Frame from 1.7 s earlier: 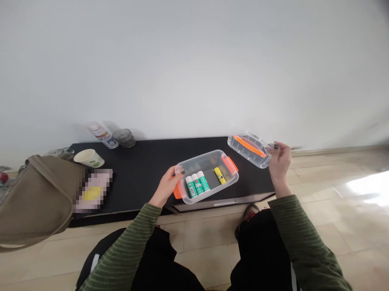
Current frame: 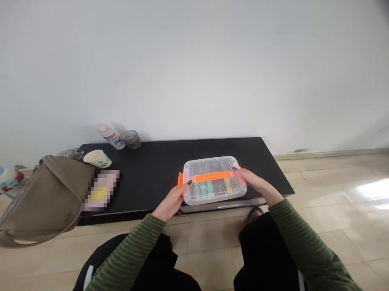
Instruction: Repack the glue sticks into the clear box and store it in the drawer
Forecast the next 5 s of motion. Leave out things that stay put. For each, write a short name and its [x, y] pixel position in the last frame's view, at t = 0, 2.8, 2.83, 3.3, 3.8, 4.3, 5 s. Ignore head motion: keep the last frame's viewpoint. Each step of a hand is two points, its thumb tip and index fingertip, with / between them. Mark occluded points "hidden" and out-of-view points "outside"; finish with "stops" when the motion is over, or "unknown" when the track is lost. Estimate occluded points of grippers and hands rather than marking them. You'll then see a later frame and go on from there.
clear plastic box with orange latches: [214, 184] [223, 228] [223, 230] [210, 236] [208, 232] [208, 218] hidden
clear lid with orange handle: [213, 178] [223, 223] [223, 224] [211, 230] [209, 228] [208, 214] hidden
pale cabinet drawer: [226, 206] [241, 249] [241, 249] [240, 248] [238, 246] [237, 231] [229, 208]
left hand: [191, 182]/[197, 180] [195, 233]/[194, 223] [195, 234]/[194, 225] [192, 231]/[191, 228] [187, 237]/[185, 234] [192, 242]/[196, 235] [201, 264]/[202, 259]
right hand: [233, 168]/[230, 174] [234, 258]/[237, 258] [234, 258]/[237, 258] unknown

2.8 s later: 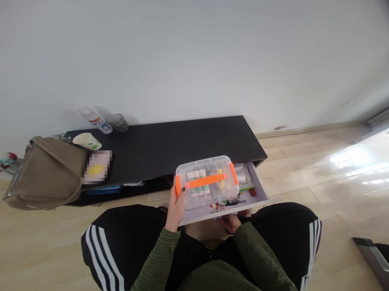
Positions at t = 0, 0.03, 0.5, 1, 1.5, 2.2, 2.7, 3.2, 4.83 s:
clear plastic box with orange latches: [207, 186] [206, 188] [199, 199] [198, 196] [195, 183] hidden hidden hidden [199, 199]
clear lid with orange handle: [206, 181] [206, 183] [199, 194] [198, 193] [195, 180] hidden hidden hidden [199, 196]
pale cabinet drawer: [225, 205] [225, 205] [223, 204] [222, 203] [219, 189] [213, 173] stops
left hand: [183, 189]/[183, 185] [183, 191]/[183, 187] [183, 196]/[182, 195] [180, 201]/[178, 200] [183, 200]/[186, 197] [191, 217]/[193, 214] [178, 174]/[182, 155] [154, 195]/[154, 187] unknown

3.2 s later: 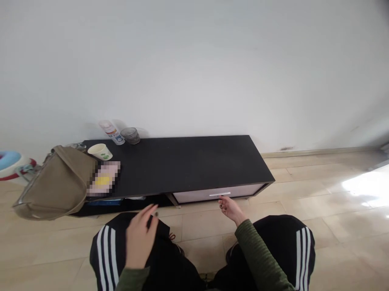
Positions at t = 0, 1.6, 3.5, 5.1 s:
clear plastic box with orange latches: hidden [202, 222] [205, 166] [204, 166]
clear lid with orange handle: hidden [203, 218] [204, 160] [204, 161]
right hand: [221, 197]/[220, 197] [218, 214]/[222, 213] [225, 153]/[225, 153] [224, 150]/[221, 148]

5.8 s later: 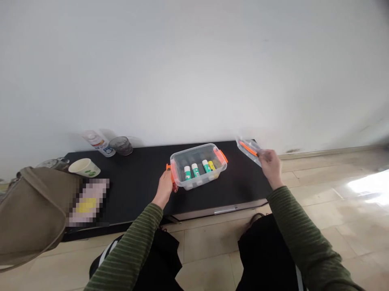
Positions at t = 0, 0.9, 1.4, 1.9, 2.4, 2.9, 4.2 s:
clear plastic box with orange latches: [198, 167] [195, 164] [188, 161] [185, 159] stops
clear lid with orange handle: [250, 150] [247, 160] stops
yellow glue stick: [213, 167] [213, 167] [213, 167] [213, 167] [213, 167] [213, 167] [188, 159]
green and white glue stick: [188, 172] [184, 176] [193, 179] [202, 182] [218, 183] [227, 171] hidden
green and white glue stick: [196, 171] [187, 170] [194, 172] [201, 175] [218, 174] [230, 167] hidden
green and white glue stick: [207, 167] [207, 167] [207, 167] [207, 167] [207, 167] [207, 167] [191, 165]
white glue stick cap: hidden hidden hidden [176, 174] [208, 167] [223, 172] hidden
left hand: [174, 171]/[174, 176] [189, 181]/[184, 170] [187, 177]/[181, 168] [195, 176]/[195, 173] [206, 172]/[206, 172] [220, 179]/[215, 176] [201, 186]/[200, 177]
right hand: [261, 155]/[262, 151] [197, 161]/[197, 160] unknown

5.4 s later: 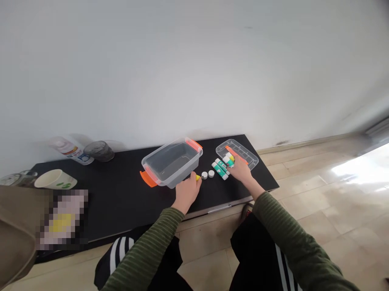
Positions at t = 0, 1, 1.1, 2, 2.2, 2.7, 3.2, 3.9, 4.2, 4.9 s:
yellow glue stick: [232, 158] [219, 161] stops
green and white glue stick: [220, 171] [220, 171] [220, 171] [220, 171] [220, 171] [220, 171] [205, 174] [201, 179] [201, 178] [201, 182]
green and white glue stick: [223, 167] [214, 169] [212, 168] [214, 173] stops
green and white glue stick: [229, 162] [217, 165] [215, 164] [216, 168] stops
left hand: [199, 178]/[194, 178] [203, 184]/[199, 172] [202, 184]/[200, 171] [206, 224]/[204, 214] [183, 230]/[188, 237] [179, 165]/[186, 190] [193, 181]/[194, 178] [191, 170]/[192, 170] [191, 170]/[191, 170] [200, 174]/[201, 171]
right hand: [228, 167]/[232, 160] [213, 169]/[222, 160] [213, 169]/[218, 160] [222, 218]/[217, 216] [226, 228]/[231, 231] [217, 165]/[221, 187] [207, 182]/[211, 180] [210, 187]/[210, 183] [212, 185]/[210, 177] [208, 194]/[207, 190]

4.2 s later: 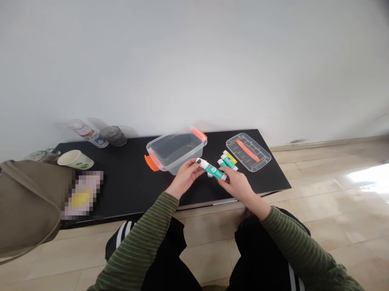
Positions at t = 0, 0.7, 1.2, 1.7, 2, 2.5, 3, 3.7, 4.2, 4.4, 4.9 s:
green and white glue stick: [223, 164] [223, 164] [223, 164] [224, 165] [223, 166] [223, 163] [218, 170] [216, 172] [222, 167] [220, 168] [226, 170]
white glue stick cap: [202, 162] [208, 165] [216, 162] stops
white glue stick cap: [210, 175] [210, 175] [210, 175] [211, 177] [209, 175] [204, 164] [204, 163] [210, 165] [218, 162] [216, 163] [222, 162]
left hand: [201, 162]/[200, 161] [210, 167]/[210, 164] [211, 178]/[212, 172] [210, 179]/[210, 177] [209, 177]/[209, 174] [203, 163]/[204, 161] [202, 161]/[203, 158] [211, 166]/[211, 160] [207, 173]/[208, 167] [207, 173]/[208, 169] [206, 174]/[208, 170]
right hand: [220, 179]/[218, 171] [215, 187]/[215, 184] [220, 178]/[225, 174] [224, 170]/[227, 170] [225, 171]/[229, 170] [224, 168]/[228, 169] [219, 174]/[218, 168] [218, 179]/[218, 174] [224, 172]/[228, 170] [222, 173]/[226, 172] [230, 166]/[233, 162]

